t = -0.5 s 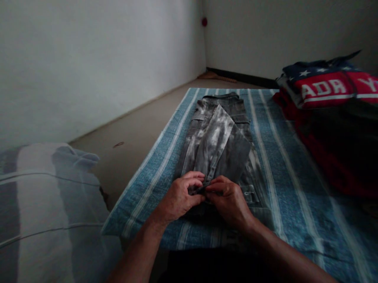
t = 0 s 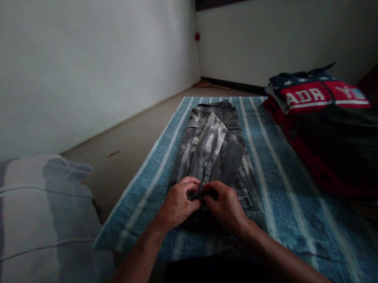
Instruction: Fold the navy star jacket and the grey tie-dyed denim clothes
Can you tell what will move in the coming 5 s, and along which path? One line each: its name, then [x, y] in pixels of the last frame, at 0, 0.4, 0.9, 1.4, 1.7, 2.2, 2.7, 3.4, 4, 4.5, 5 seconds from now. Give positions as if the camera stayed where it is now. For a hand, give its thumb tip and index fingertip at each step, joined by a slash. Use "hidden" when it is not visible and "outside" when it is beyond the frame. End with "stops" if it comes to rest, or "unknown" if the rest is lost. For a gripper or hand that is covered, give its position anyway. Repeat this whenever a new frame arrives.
right hand: [208, 196]/[200, 191] [206, 196]/[199, 195] [206, 198]/[200, 199] [203, 197]/[203, 203] [202, 200]/[202, 206] [201, 199]/[201, 203] [198, 200]/[199, 203] [197, 199]/[198, 199] [198, 199]/[198, 200] [195, 200]/[194, 201] [196, 198]/[195, 197]

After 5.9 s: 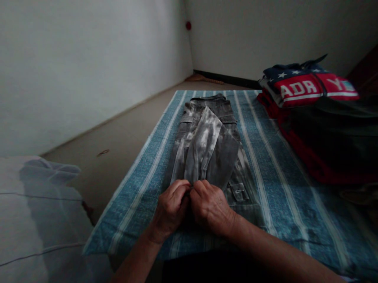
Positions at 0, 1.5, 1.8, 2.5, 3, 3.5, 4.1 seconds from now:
grey tie-dyed denim jacket: [209, 152] [210, 154] [208, 155] [205, 155] [203, 146] stops
left hand: [189, 193]/[193, 192] [182, 195]/[190, 192] [179, 183]/[183, 179] [179, 182]/[181, 182] [199, 162]/[199, 151] [203, 159]/[197, 147] [207, 158]/[198, 145]
right hand: [192, 199]/[189, 200] [198, 204]/[191, 204] [197, 216]/[189, 197] [206, 210]/[199, 198] [208, 200]/[202, 190] [209, 143]/[219, 132] [209, 145]/[219, 134]

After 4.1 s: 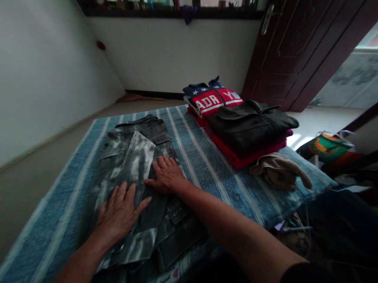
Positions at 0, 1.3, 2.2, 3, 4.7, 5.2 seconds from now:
grey tie-dyed denim jacket: [142, 182] [142, 182] [142, 182] [142, 182] [136, 174] [136, 173]
left hand: [143, 198]/[133, 186] [146, 160]/[139, 155] [151, 144]/[140, 142] [151, 142]/[141, 141] [158, 127]/[155, 126] [161, 127]/[157, 126]
right hand: [142, 183]/[154, 163] [143, 188]/[151, 170] [146, 191]/[151, 175] [146, 192]/[152, 175] unknown

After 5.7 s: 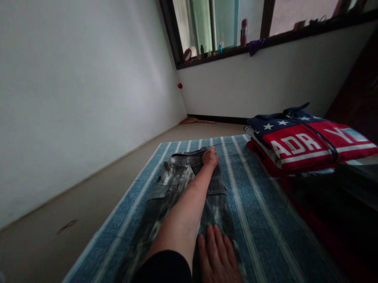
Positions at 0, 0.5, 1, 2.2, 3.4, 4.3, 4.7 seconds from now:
grey tie-dyed denim jacket: [184, 220] [183, 221] [184, 220] [186, 217] hidden [197, 274] [197, 274]
left hand: [218, 155]/[215, 151] [222, 159]/[220, 153] [219, 161]/[219, 163] [214, 153]/[216, 151] unknown
right hand: [199, 264]/[197, 239] [194, 270]/[197, 238] [191, 275]/[197, 236] [184, 270]/[199, 235] [198, 270]/[205, 241] [244, 246]/[244, 226] [234, 230]/[234, 234]

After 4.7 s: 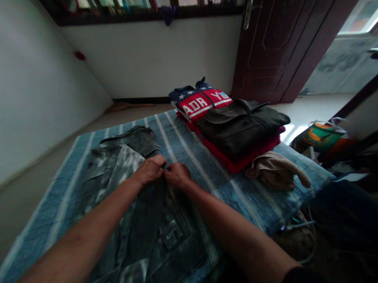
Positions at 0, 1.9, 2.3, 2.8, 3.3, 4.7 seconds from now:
grey tie-dyed denim jacket: [133, 198] hidden [137, 211] [142, 218] [142, 221] [138, 221]
left hand: [159, 169]/[165, 168] [159, 180]/[154, 173] [159, 185]/[154, 176] [162, 187]/[156, 180] [158, 189]/[153, 184] unknown

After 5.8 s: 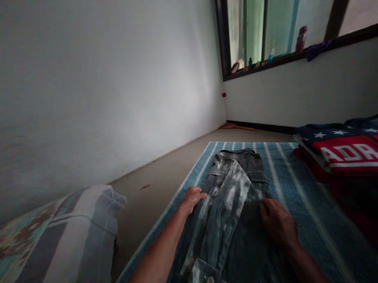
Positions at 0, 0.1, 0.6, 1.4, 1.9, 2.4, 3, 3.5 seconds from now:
grey tie-dyed denim jacket: [232, 219] [231, 218] [233, 213] [234, 202] [236, 203] [234, 203] [233, 203] [231, 201]
left hand: [207, 196]/[204, 195] [207, 196]/[204, 197] [212, 197]/[212, 191] [267, 227]/[258, 200] [226, 191]/[227, 192] unknown
right hand: [263, 205]/[259, 203] [263, 205]/[259, 202] [265, 203]/[261, 198] [253, 196]/[247, 188] [233, 189]/[227, 184] [241, 195]/[238, 192] [231, 205]/[227, 192] [228, 198]/[224, 193]

